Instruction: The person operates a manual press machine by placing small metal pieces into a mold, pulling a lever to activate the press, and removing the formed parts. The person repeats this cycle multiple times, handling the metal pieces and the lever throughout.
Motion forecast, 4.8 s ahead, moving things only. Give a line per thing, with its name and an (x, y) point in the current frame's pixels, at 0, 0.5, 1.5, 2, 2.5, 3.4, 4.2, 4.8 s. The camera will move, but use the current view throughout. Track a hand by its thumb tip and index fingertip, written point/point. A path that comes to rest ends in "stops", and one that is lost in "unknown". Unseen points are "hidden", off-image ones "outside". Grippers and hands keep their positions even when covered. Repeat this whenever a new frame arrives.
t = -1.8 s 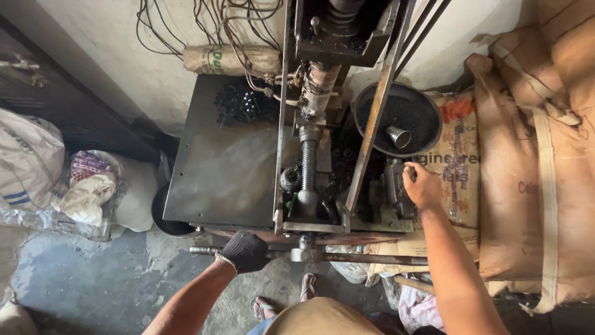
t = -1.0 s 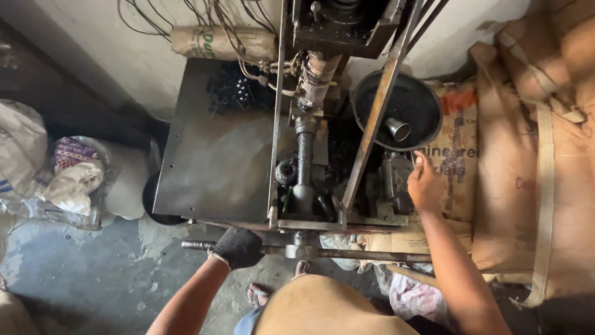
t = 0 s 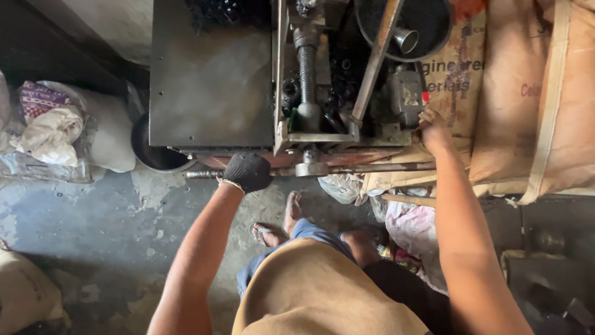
long steel vise handle bar: (311, 169) (312, 172) (316, 182) (318, 178) (322, 173) (318, 164) (331, 171) (353, 177)
control lever with red band and black knob: (425, 97) (423, 93) (414, 78) hidden hidden hidden hidden hidden
left hand: (270, 177)/(262, 175) (229, 174)/(219, 172) (224, 175)/(221, 171) (225, 172)/(219, 168) (228, 176)/(221, 178) (205, 129)/(210, 123) (201, 134)/(207, 130) (280, 28)/(263, 9)
right hand: (422, 120)/(426, 108) (428, 122)/(429, 104) outside (392, 25)/(391, 17) (478, 132)/(457, 139) (238, 171)/(238, 167) (406, 134)/(407, 131) (321, 19)/(325, 24)

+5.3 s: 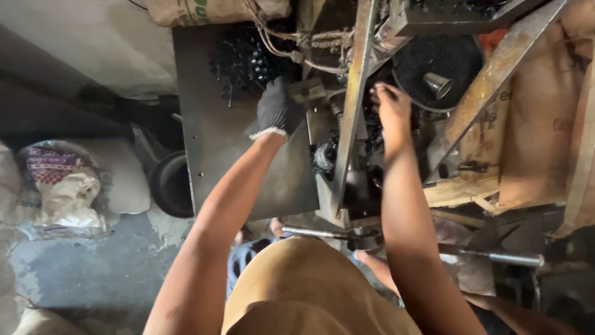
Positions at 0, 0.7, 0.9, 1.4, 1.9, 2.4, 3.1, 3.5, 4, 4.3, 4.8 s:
metal mold half with guide pins: (303, 87) (243, 182) (253, 171) (277, 185) (267, 191) (226, 200) (227, 194) (229, 194) (227, 191) (237, 192) (277, 126)
metal mold half with round cavities: (307, 95) (256, 176) (262, 172) (284, 187) (280, 190) (266, 177) (266, 177) (265, 180) (255, 191) (251, 192) (289, 132)
black molded plastic part: hidden hidden hidden hidden hidden (264, 182) (287, 92) hidden hidden hidden hidden
left hand: (306, 98)/(286, 80) (260, 201)/(234, 161) (258, 181)/(257, 154) (283, 199)/(287, 157) (272, 212)/(276, 168) (238, 225)/(201, 173) (237, 222)/(207, 171) (241, 220)/(212, 175) (233, 219)/(212, 171) (249, 223)/(231, 180) (287, 145)/(270, 126)
right hand: (378, 84)/(378, 83) (364, 194)/(367, 190) (365, 195)/(367, 192) (368, 189)/(370, 187) (369, 195)/(371, 191) (276, 180)/(285, 175) (294, 85)/(294, 84) (284, 193)/(267, 162) (260, 218)/(241, 177) (245, 215)/(247, 172) (367, 193)/(377, 181)

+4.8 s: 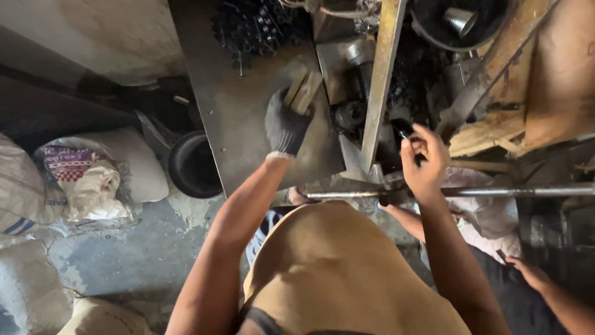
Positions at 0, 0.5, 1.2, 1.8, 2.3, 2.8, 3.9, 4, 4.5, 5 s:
long steel vise handle bar: (456, 193) (456, 193) (456, 193) (458, 197) (364, 228) (436, 191) (378, 198) (374, 194) (372, 191) (367, 185)
metal mold half with guide pins: (297, 87) (336, 43) (340, 49) hidden hidden hidden hidden hidden hidden hidden
metal mold half with round cavities: (308, 92) (338, 52) (341, 60) hidden hidden hidden hidden hidden hidden hidden
left hand: (310, 105)/(289, 88) (328, 69)/(307, 36) (346, 58)/(333, 55) (303, 125)/(303, 109) (268, 179)/(267, 166) (274, 184)/(276, 170) (291, 220)/(282, 217) (289, 224)/(282, 224) (299, 226)/(294, 215) (331, 205)/(329, 204)
right hand: (405, 140)/(414, 125) (399, 146)/(406, 138) (403, 150)/(404, 144) (483, 204)/(490, 192) (367, 193)/(362, 186) (507, 222)/(483, 206) (512, 159)/(508, 155) (504, 152)/(497, 149) (498, 140)/(486, 138) (535, 117)/(529, 113)

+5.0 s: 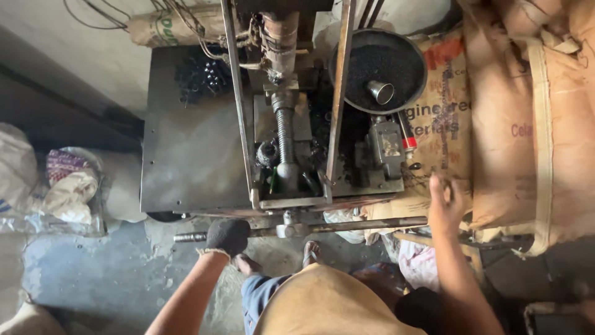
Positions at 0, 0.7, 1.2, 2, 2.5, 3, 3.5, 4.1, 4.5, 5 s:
control lever with red band and black knob: (410, 143) (393, 135) (393, 137) (397, 134) (397, 135) (398, 136) (399, 134) (406, 134) (411, 144) (411, 140)
left hand: (243, 235)/(243, 235) (263, 245)/(251, 242) (263, 244)/(250, 242) (260, 239)/(249, 241) (260, 240)/(248, 243) (261, 241)/(250, 241) (260, 243)/(260, 234) (262, 241)/(251, 241) (264, 231)/(253, 231) (261, 232)/(256, 229)
right hand: (434, 181)/(436, 178) (390, 130)/(391, 123) (388, 132)/(389, 124) (389, 131)/(392, 122) (391, 129)/(392, 122) (392, 129)/(394, 122) (394, 129)/(395, 121) (415, 123)/(413, 112) (400, 154)/(408, 145) (405, 172)/(413, 155)

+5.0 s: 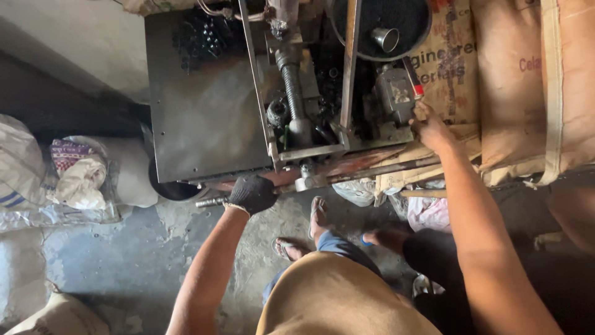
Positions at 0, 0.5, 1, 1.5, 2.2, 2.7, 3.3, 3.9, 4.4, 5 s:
long steel vise handle bar: (311, 182) (311, 183) (314, 189) (312, 187) (314, 195) (314, 202) (315, 194) (314, 188) stops
small steel cup: (385, 38) (385, 38) (385, 38) (385, 38) (383, 39) (363, 30) (390, 5) outside outside outside
left hand: (277, 192)/(271, 191) (262, 196)/(262, 192) (254, 198)/(245, 198) (253, 199)/(244, 199) (257, 203)/(245, 205) (256, 203)/(247, 205) (256, 202)/(247, 204) (255, 200)/(245, 200) stops
right hand: (413, 124)/(420, 107) (410, 120)/(422, 105) (415, 120)/(423, 110) (414, 122)/(427, 109) (382, 42)/(390, 41) (376, 26)/(373, 30) (391, 12)/(393, 11) unknown

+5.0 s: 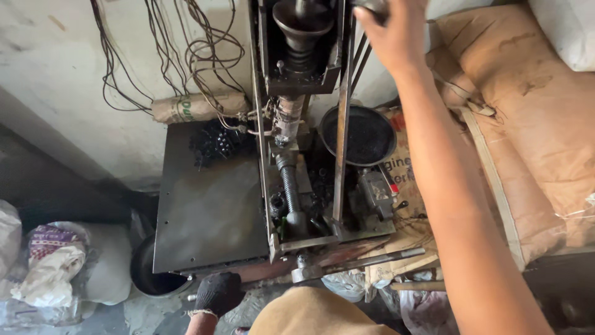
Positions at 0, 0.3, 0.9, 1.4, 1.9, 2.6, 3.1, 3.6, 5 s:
long steel vise handle bar: (306, 274) (312, 270) (315, 273) (317, 272) (313, 272) (312, 273) (314, 269) (314, 271) (321, 270)
control lever with red band and black knob: (394, 188) (394, 188) (394, 188) (394, 188) (394, 188) (392, 173) (399, 174) (401, 174) hidden
small steel cup: (370, 7) (375, 124) (364, 138) stops
left hand: (242, 292)/(236, 288) (246, 285)/(241, 285) (245, 291)/(239, 290) (244, 292)/(238, 290) (250, 289)/(243, 285) (251, 275)/(244, 275) (247, 284)/(242, 285) (248, 288)/(241, 287) (244, 284)/(236, 285)
right hand: (374, 23)/(392, 4) (374, 112)/(385, 103) outside outside outside/(367, 1) (390, 163)/(390, 165) (396, 164)/(396, 167) (394, 161)/(397, 165) (360, 159)/(358, 156)

